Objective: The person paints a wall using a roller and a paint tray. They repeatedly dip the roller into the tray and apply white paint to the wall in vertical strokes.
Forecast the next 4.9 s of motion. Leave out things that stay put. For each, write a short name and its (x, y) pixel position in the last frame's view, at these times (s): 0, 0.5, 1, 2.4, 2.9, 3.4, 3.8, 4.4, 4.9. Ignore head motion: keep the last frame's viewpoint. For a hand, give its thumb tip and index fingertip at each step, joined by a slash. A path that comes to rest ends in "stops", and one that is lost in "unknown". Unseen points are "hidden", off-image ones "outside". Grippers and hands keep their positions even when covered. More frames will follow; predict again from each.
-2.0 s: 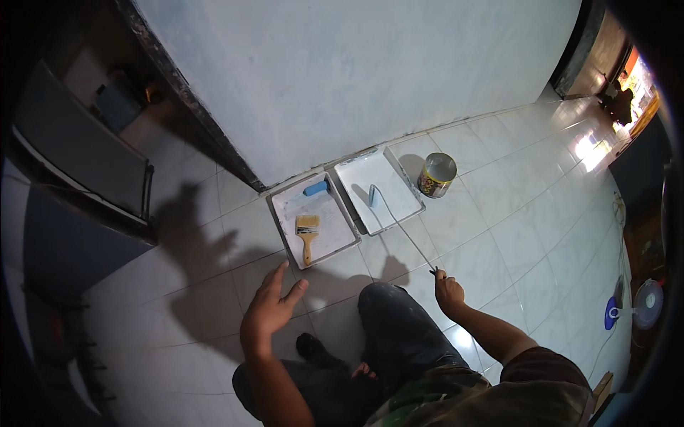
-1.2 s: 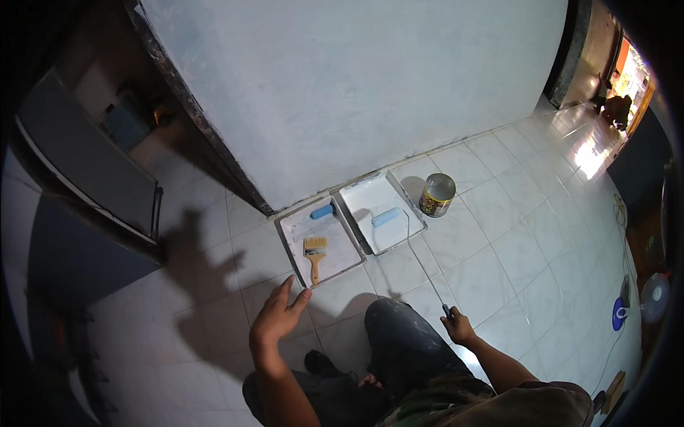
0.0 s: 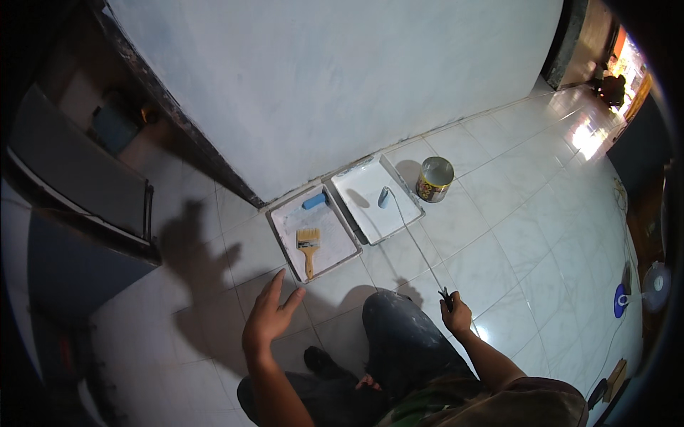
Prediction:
long-handled blue paint roller: (417, 246) (412, 267) (412, 275) (412, 262) (414, 249) (349, 159) outside hidden hidden
left hand: (299, 288)/(281, 272) (358, 225)/(355, 223) (374, 219)/(374, 215) (370, 219)/(370, 199) (326, 282)/(323, 260) (339, 313)/(322, 282) (329, 286)/(311, 256) (263, 280)/(252, 261) (241, 300)/(220, 285)
right hand: (443, 303)/(452, 300) (441, 319)/(448, 317) (441, 321)/(448, 319) (443, 314)/(450, 314) (436, 303)/(439, 311) (387, 247)/(389, 243) (220, 70)/(230, 61) unknown

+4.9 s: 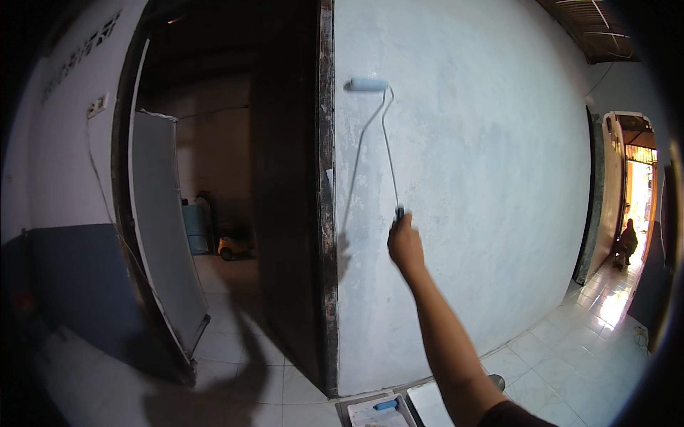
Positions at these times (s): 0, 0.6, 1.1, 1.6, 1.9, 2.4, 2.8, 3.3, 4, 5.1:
long-handled blue paint roller: (389, 153) (391, 118) (384, 229) (377, 149) (374, 192) (368, 204) (372, 227) (388, 234) (406, 153) (412, 217)
right hand: (396, 223)/(407, 218) (398, 184)/(403, 183) (388, 303)/(399, 296) (381, 220)/(390, 219) (382, 272)/(389, 264) (376, 285)/(386, 277) (373, 307)/(388, 298) (391, 313)/(405, 301) (410, 221)/(418, 220) (419, 291)/(432, 280)

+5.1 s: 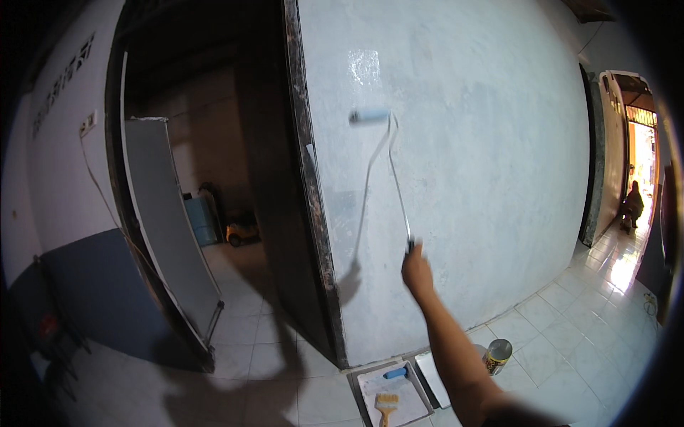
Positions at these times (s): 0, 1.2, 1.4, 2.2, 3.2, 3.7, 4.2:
long-handled blue paint roller: (397, 181) (412, 234) (419, 149) (433, 187) (458, 149) (466, 168) (464, 151)
right hand: (410, 255)/(422, 243) (415, 305)/(426, 300) (428, 219)/(439, 211) (434, 255)/(445, 248) (465, 210)/(473, 208) (478, 230)/(486, 225) (476, 216)/(484, 212)

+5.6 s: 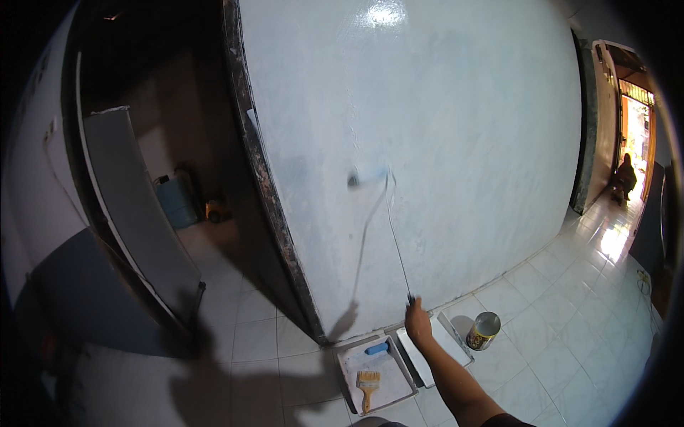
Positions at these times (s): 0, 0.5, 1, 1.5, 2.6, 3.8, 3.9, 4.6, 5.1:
long-handled blue paint roller: (394, 237) (373, 128) (377, 273) (344, 105) (317, 208) (304, 180) (303, 165) (339, 302) (313, 183)
right hand: (409, 304)/(418, 297) (390, 207)/(399, 203) (393, 335)/(400, 329) (364, 190)/(373, 187) (332, 291)/(340, 277) (320, 276)/(334, 261) (319, 255)/(333, 238) (351, 363)/(361, 356) (326, 265)/(338, 257)

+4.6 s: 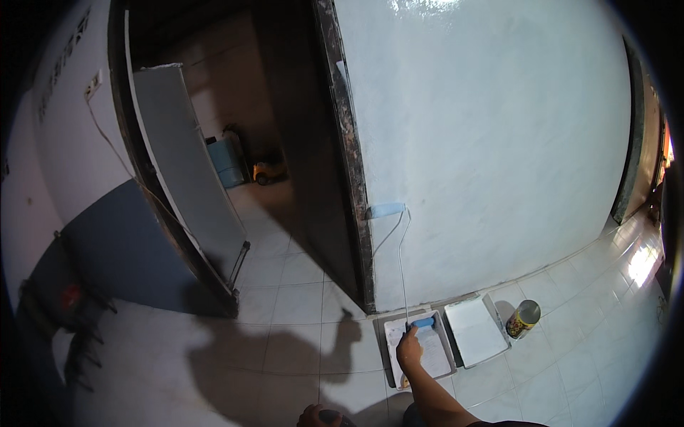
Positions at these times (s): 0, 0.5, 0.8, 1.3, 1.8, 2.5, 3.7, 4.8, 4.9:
long-handled blue paint roller: (402, 269) (397, 143) (398, 278) (405, 173) (402, 282) (427, 201) (429, 272) (453, 178) (452, 204)
right hand: (405, 333)/(415, 326) (402, 226)/(413, 220) (401, 343)/(408, 338) (404, 254)/(413, 250) (403, 344)/(410, 339) (429, 276)/(441, 267) (430, 334)/(438, 329) (458, 256)/(466, 248) (456, 282)/(465, 273)

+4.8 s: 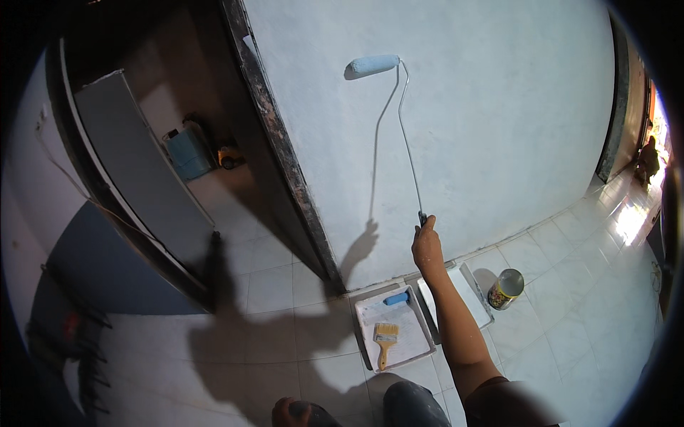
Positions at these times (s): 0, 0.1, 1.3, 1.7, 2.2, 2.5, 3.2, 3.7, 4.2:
long-handled blue paint roller: (406, 144) (410, 173) outside outside (390, 251) (381, 138) (381, 229) (352, 172) (348, 156)
right hand: (419, 233)/(429, 223) (421, 260)/(431, 250) (372, 53)/(383, 65) (358, 75)/(369, 86) (399, 312)/(405, 314) (388, 220)/(394, 224) (393, 296)/(399, 298) (363, 251)/(368, 253) (366, 234)/(375, 238)

